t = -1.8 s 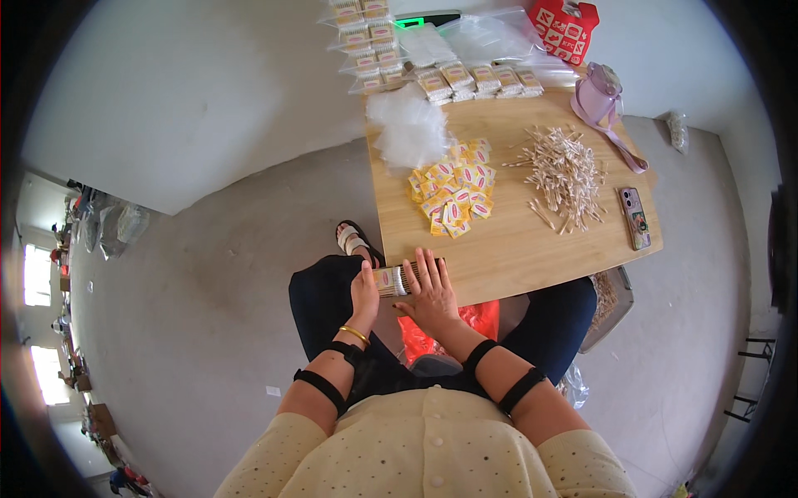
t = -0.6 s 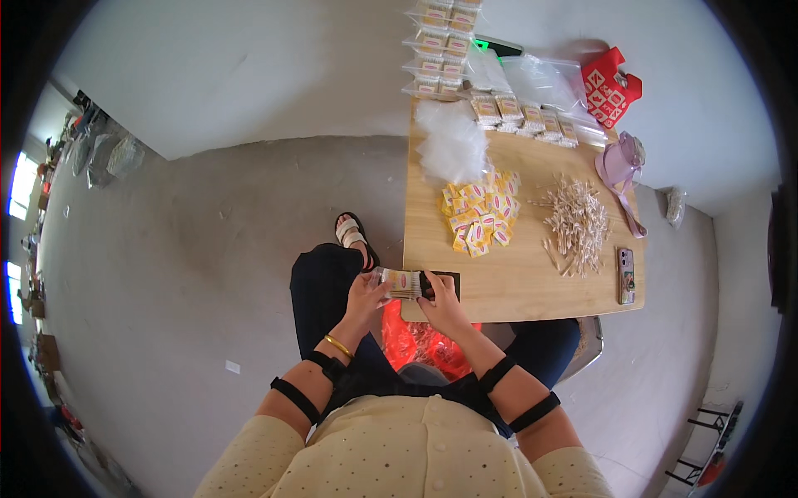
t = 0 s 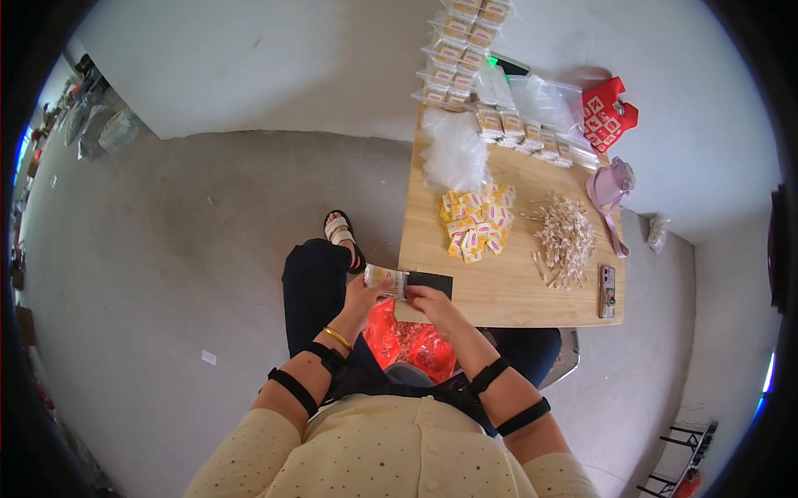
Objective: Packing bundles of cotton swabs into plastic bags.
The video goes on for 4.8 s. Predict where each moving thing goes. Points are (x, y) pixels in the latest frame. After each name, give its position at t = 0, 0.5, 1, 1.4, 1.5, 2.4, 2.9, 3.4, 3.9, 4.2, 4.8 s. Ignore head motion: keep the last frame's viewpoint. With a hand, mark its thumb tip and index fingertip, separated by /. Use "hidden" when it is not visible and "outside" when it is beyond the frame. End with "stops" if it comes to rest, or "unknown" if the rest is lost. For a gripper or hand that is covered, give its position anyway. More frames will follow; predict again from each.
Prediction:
clear plastic bag of cotton swabs: (387, 281) (386, 281) (385, 280) (363, 275) (360, 274) (457, 279) (503, 328) (503, 313) (494, 304) (486, 296) (483, 286)
left hand: (392, 277)/(384, 275) (393, 277)/(389, 274) (392, 277)/(389, 274) (370, 271)/(367, 269) (365, 268)/(362, 265) (445, 289)/(448, 266) (489, 333)/(508, 320) (503, 320)/(500, 302) (491, 297)/(485, 292) (488, 290)/(488, 283) (482, 278)/(477, 278)
right hand: (413, 300)/(405, 286) (416, 278)/(410, 266) (416, 286)/(411, 276) (394, 283)/(388, 276) (391, 281)/(384, 274) (462, 302)/(473, 281) (510, 338)/(522, 317) (514, 316)/(519, 303) (510, 300)/(509, 293) (504, 294)/(502, 288) (498, 284)/(499, 280)

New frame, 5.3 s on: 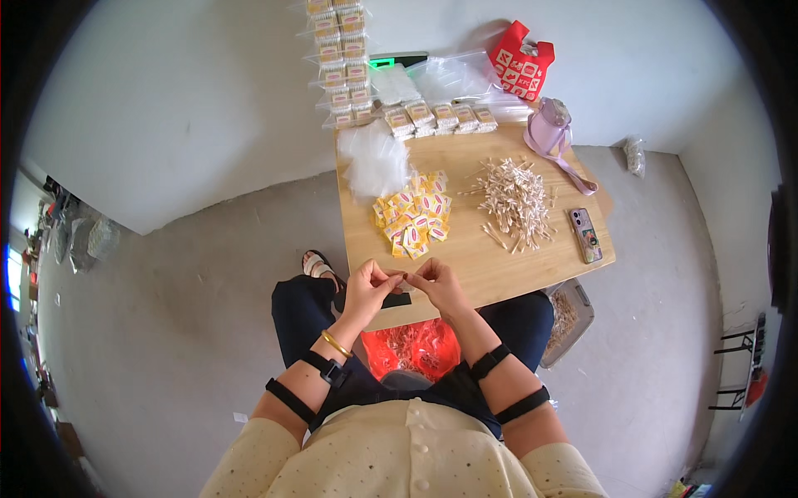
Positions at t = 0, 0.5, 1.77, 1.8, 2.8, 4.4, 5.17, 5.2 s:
clear plastic bag of cotton swabs: (399, 284) (400, 293) (413, 296) (414, 297) (414, 303) (395, 265) (410, 319) (411, 320)
left hand: (399, 276)/(385, 282) (394, 286)/(383, 285) (421, 299)/(422, 290) (422, 300)/(422, 292) (425, 302)/(435, 300) (384, 267)/(382, 242) (403, 329)/(411, 294) (402, 329)/(411, 296)
right hand: (406, 276)/(415, 277) (409, 289)/(416, 289) (418, 277)/(423, 280) (419, 277)/(424, 281) (421, 264)/(421, 281) (426, 283)/(417, 281) (404, 311)/(393, 305) (403, 309)/(392, 304)

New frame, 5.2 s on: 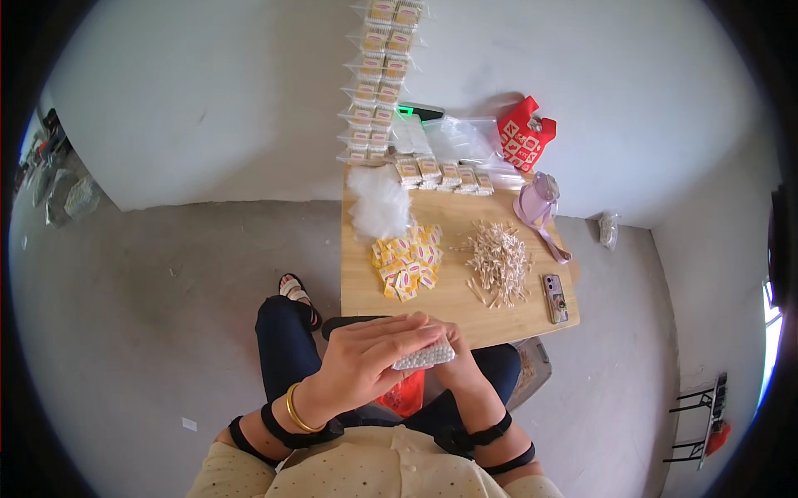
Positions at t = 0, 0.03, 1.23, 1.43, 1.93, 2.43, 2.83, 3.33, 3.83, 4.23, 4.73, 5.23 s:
clear plastic bag of cotton swabs: (421, 351) (422, 351) (427, 347) (437, 350) (449, 356) (447, 367) (442, 375) (443, 382) (442, 384) (443, 380) (443, 380) (444, 386)
left hand: (416, 359)/(438, 328) (415, 359)/(437, 331) (422, 364)/(439, 317) (414, 360)/(426, 346) (421, 373)/(436, 375) (421, 378)/(438, 373) (415, 386)/(437, 374) (415, 397)/(439, 385) (421, 395)/(445, 382) (422, 393)/(442, 377) (418, 395)/(435, 378) (429, 403)/(446, 380)
right hand: (410, 344)/(403, 338) (409, 343)/(402, 337) (437, 354)/(437, 330) (442, 356)/(447, 337) (452, 373)/(462, 363) (441, 395)/(453, 377) (438, 402)/(451, 379) (441, 401)/(457, 382) (447, 402)/(450, 382) (442, 394)/(459, 375) (442, 395)/(462, 370) (442, 403)/(457, 377)

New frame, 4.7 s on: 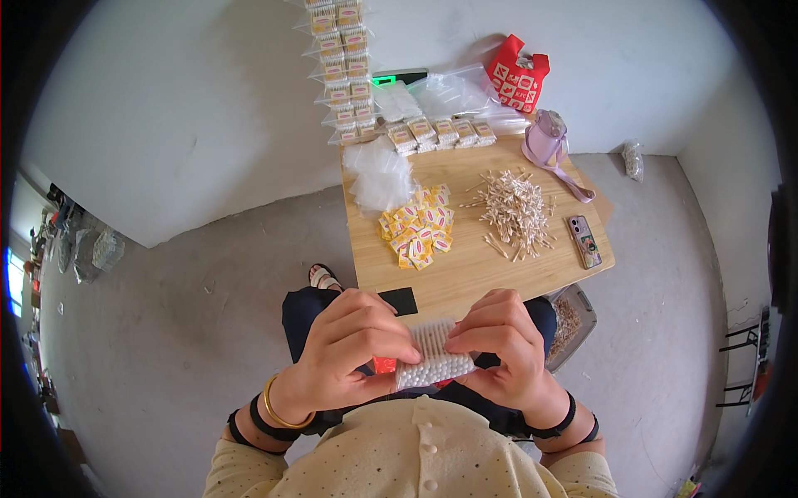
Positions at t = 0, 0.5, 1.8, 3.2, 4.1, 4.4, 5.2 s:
clear plastic bag of cotton swabs: (433, 355) (431, 362) (433, 357) (432, 345) (430, 329) (438, 319) (439, 335)
left hand: (412, 372)/(417, 355) (420, 380)/(426, 356) (422, 372)/(411, 348) (418, 376)/(406, 341) (412, 328)/(391, 257) (418, 331)/(397, 264) (417, 343)/(410, 293)
right hand: (439, 370)/(448, 342) (434, 380)/(444, 350) (441, 374)/(435, 343) (439, 379)/(441, 367) (450, 373)/(437, 374) (461, 331)/(469, 281) (457, 340)/(448, 317)

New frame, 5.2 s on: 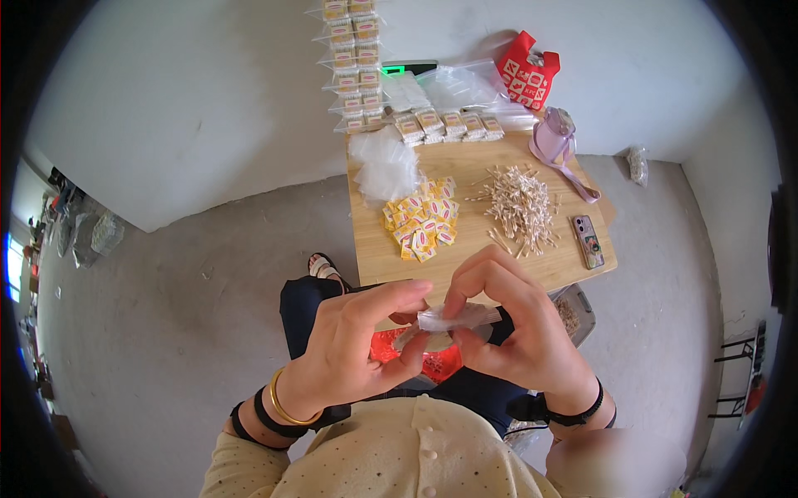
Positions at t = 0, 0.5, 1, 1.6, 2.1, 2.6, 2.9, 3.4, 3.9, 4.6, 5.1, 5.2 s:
clear plastic bag of cotton swabs: (446, 326) (437, 314) (439, 309) (440, 315) (435, 303) (443, 300) (444, 297) (443, 301) (438, 283) (417, 263) (426, 291) (433, 278)
left hand: (422, 335)/(419, 280) (430, 317)/(423, 249) (432, 309)/(413, 239) (426, 312)/(409, 235) (429, 303)/(399, 224) (435, 298)/(405, 221) (437, 296)/(405, 222) (439, 296)/(410, 222) (439, 291)/(404, 217) (399, 251)/(410, 233) (405, 260)/(433, 258) (400, 262)/(424, 257)
right hand: (464, 332)/(457, 307) (454, 313)/(451, 291) (455, 302)/(446, 278) (454, 304)/(446, 284) (460, 298)/(448, 271) (458, 291)/(450, 265) (461, 288)/(453, 266) (456, 283)/(452, 266) (454, 275)/(452, 250) (459, 280)/(452, 239) (442, 292)/(427, 259) (443, 292)/(433, 265)

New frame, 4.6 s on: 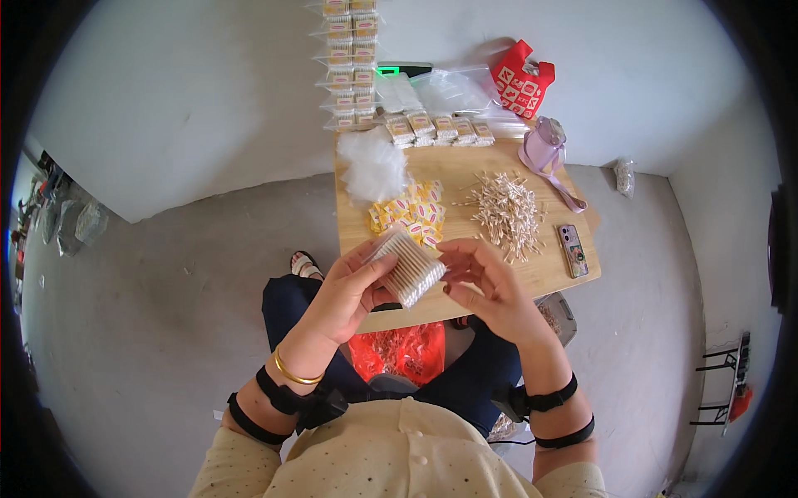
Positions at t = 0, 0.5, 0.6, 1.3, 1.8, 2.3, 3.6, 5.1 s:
clear plastic bag of cotton swabs: (407, 266) (415, 295) (423, 283) (420, 268) (408, 268) (418, 268) (494, 265) (466, 319)
left hand: (389, 254)/(400, 236) (395, 263)/(422, 262) (389, 265)/(414, 260) (407, 265)/(403, 251) (403, 256)/(410, 255) (424, 272)/(413, 249) (467, 312)/(437, 235) (448, 326)/(453, 315)
right hand: (448, 285)/(443, 244) (431, 297)/(418, 263) (431, 297)/(424, 269) (452, 258)/(444, 267) (448, 244)/(442, 268) (460, 243)/(441, 249) (502, 237)/(483, 253) (424, 307)/(441, 335)

